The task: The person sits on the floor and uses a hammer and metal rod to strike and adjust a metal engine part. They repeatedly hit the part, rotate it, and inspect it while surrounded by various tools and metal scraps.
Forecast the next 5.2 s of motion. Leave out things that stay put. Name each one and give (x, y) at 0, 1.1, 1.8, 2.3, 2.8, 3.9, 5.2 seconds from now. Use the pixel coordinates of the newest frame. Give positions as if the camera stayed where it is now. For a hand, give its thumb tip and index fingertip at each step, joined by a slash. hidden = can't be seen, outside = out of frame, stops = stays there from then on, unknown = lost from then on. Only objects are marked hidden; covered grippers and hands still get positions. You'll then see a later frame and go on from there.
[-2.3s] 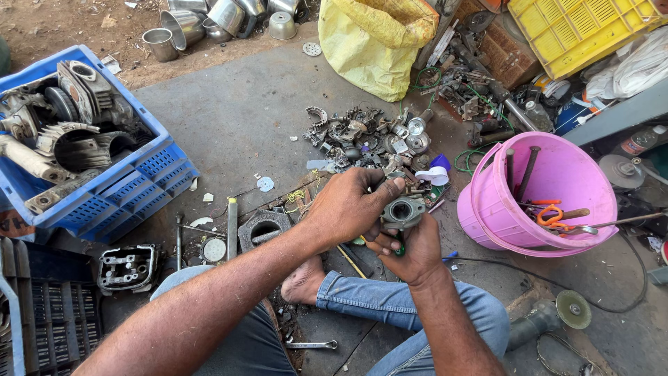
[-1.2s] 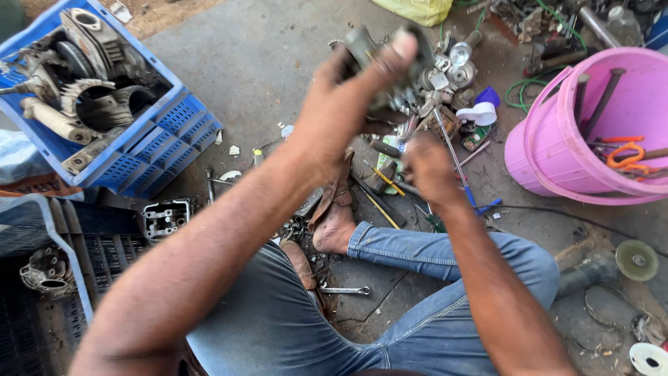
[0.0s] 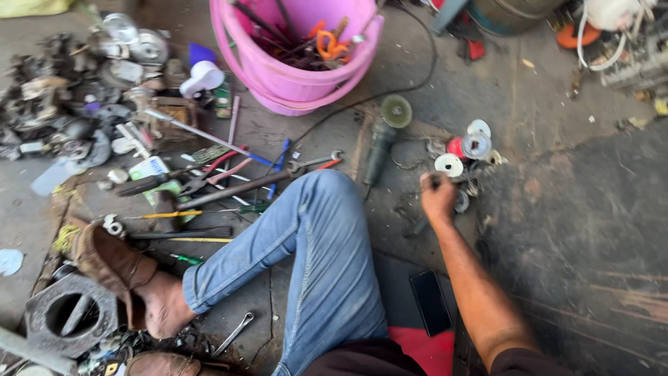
grey metal carburetor body: hidden (224, 115) (285, 186) (291, 171) (294, 169) (270, 187) (290, 219)
flat metal block with T-handle: (426, 209) (465, 159) (349, 159) (339, 145) (348, 134) (367, 147) (372, 155)
left hand: outside/(12, 198) (138, 83)/(198, 71) (234, 168)/(292, 129) (209, 147)/(292, 117) (242, 151)/(295, 123) (201, 162)/(292, 137) (229, 220)/(273, 178)
right hand: (419, 164)/(427, 166) (495, 148)/(507, 128) (388, 153)/(416, 94) (382, 117)/(398, 55) (400, 100)/(397, 38) (429, 108)/(408, 56) (423, 117)/(398, 82)

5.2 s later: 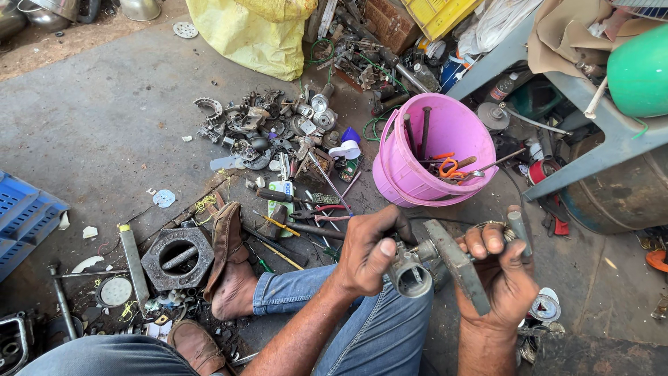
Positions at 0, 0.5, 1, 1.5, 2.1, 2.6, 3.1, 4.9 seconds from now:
grey metal carburetor body: (414, 268) (423, 269) (412, 261) (408, 254) (399, 243) (401, 246) (410, 257) (34, 111)
flat metal block with T-handle: (472, 259) (469, 255) (468, 252) (467, 252) (467, 250) (470, 253) (623, 307) (444, 340)
left hand: (392, 245)/(402, 240) (411, 263)/(402, 245) (388, 238)/(399, 236) (374, 220)/(395, 232) (368, 202)/(392, 220) (369, 204)/(386, 231) (392, 246)/(388, 239) outside
right hand: (524, 248)/(511, 218) (520, 240)/(506, 209) (518, 237)/(503, 207) (517, 238)/(503, 209) (515, 231)/(493, 229) (520, 239)/(504, 212) (649, 303)/(649, 303) (438, 264)/(452, 254)

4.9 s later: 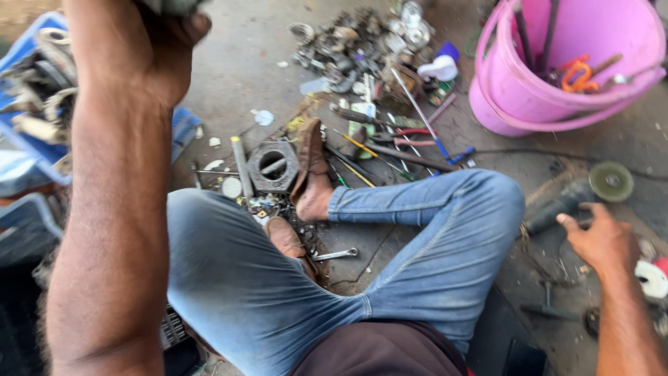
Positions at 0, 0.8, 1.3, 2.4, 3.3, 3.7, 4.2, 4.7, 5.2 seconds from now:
grey metal carburetor body: (169, 6) (164, 142) (280, 181) (279, 187) (257, 175) stops
steel chisel rod: (350, 164) (350, 164) (350, 164) (346, 182) (213, 184) (199, 169) (189, 174) outside outside
hammer with metal handle: (386, 150) hidden hidden hidden hidden hidden hidden (437, 105) (507, 55)
left hand: outside (197, 162)/(174, 136) (300, 199)/(276, 175) (299, 205)/(280, 174) (251, 199)/(251, 194) (233, 181)/(233, 176) (217, 176)/(218, 174) outside outside
right hand: (557, 218)/(582, 209) (346, 191)/(343, 172) (357, 201)/(375, 187) (372, 199)/(379, 198) (381, 162)/(380, 151) (433, 141)/(436, 129) (399, 149)/(410, 139) (441, 115)/(467, 113) (513, 105)/(492, 112)

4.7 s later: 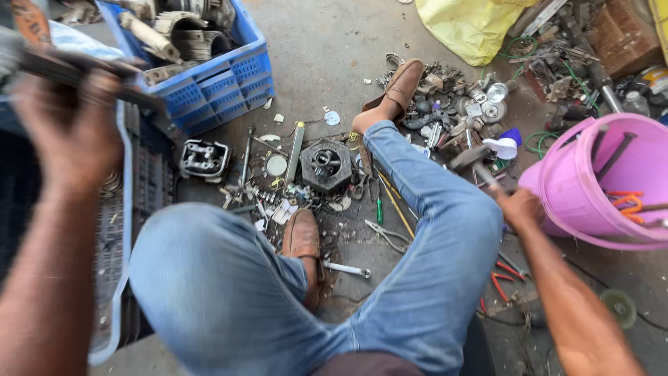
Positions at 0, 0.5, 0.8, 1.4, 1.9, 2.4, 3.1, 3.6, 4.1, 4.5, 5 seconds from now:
steel chisel rod: (89, 78) outside outside (294, 98) (298, 114) (321, 140) (306, 153) (325, 149) (326, 147) (314, 112) (309, 102)
hammer with metal handle: (483, 172) (592, 164) (515, 208) (411, 204) (416, 219) (412, 228) (414, 231) (415, 230) (420, 227) (416, 221) (426, 223)
left hand: (109, 79)/(106, 75) outside (92, 13)/outside (317, 124)/(313, 114) (318, 143)/(313, 136) (323, 169)/(319, 145) (312, 179)/(322, 168) (317, 180)/(321, 154) (325, 175)/(328, 149) (331, 140)/(323, 142) (331, 119)/(325, 138)
right hand: (486, 182)/(506, 190) (585, 197)/(559, 196) (510, 268)/(498, 254) (406, 231)/(404, 232) (409, 252)/(407, 251) (402, 259)/(401, 258) (402, 259)/(403, 259) (401, 256)/(400, 256) (406, 264)/(405, 260) (404, 260)/(403, 256) (413, 260)/(411, 257)

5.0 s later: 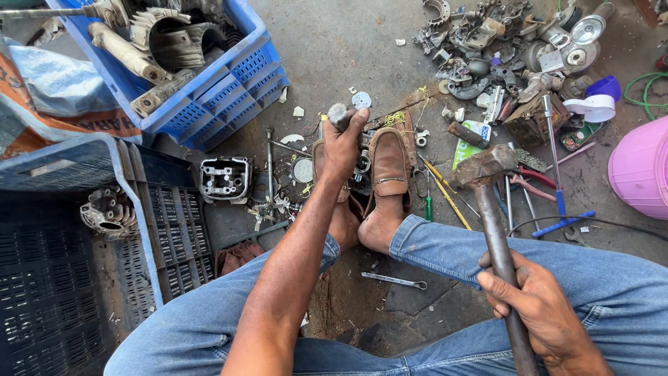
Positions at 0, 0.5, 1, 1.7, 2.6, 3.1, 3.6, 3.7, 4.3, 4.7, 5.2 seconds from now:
steel chisel rod: (339, 120) (334, 126) (363, 129) (391, 134) (356, 119) (362, 130) (379, 133) (380, 132) (382, 132) (364, 135) (370, 134)
hammer with metal handle: (495, 228) (484, 229) (471, 199) (443, 152) (484, 169) (483, 178) outside (639, 173) (464, 119) (497, 164) (469, 203)
left hand: (364, 110)/(359, 132) (355, 117)/(354, 126) (393, 120)/(381, 132) (409, 128)/(400, 125) (384, 111)/(373, 127) (384, 122)/(374, 135) (394, 128)/(385, 137) (396, 129)/(386, 137) (400, 124)/(391, 128) (387, 124)/(377, 133) (390, 117)/(381, 125)
right hand: (483, 277)/(477, 266) (473, 280)/(470, 268) (474, 247)/(477, 246) (467, 173)/(468, 183) (503, 191)/(481, 216) (501, 202)/(480, 226) outside (587, 176)/(552, 175) (462, 173)/(467, 185) (515, 196)/(495, 219) (486, 226)/(468, 247)

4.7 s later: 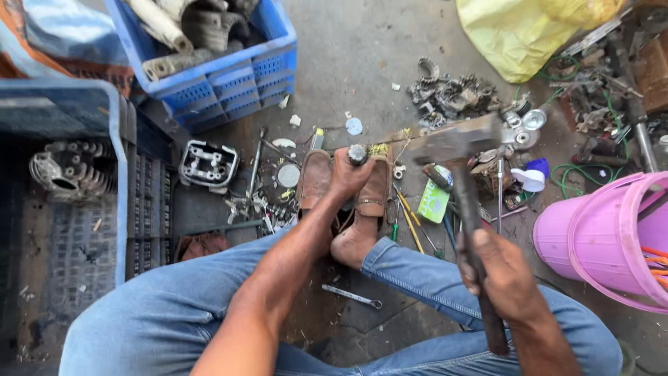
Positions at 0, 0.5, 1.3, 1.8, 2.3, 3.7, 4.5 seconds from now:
steel chisel rod: (357, 157) (361, 157) (361, 154) (354, 141) (331, 160) (306, 168) (299, 161)
hammer with metal handle: (468, 204) (436, 234) (432, 245) (412, 242) (368, 214) (406, 247) (396, 250)
left hand: (379, 152)/(369, 158) (381, 147)/(372, 152) (389, 140)/(373, 157) (383, 131)/(371, 138) (342, 119)/(329, 113) (321, 174)/(318, 164) (317, 161)/(312, 158)
right hand: (478, 232)/(458, 250) (447, 256)/(428, 273) (439, 261)/(418, 279) (416, 256)/(399, 274) (357, 206)/(361, 225) (393, 238)/(390, 245) (333, 202)/(356, 172)

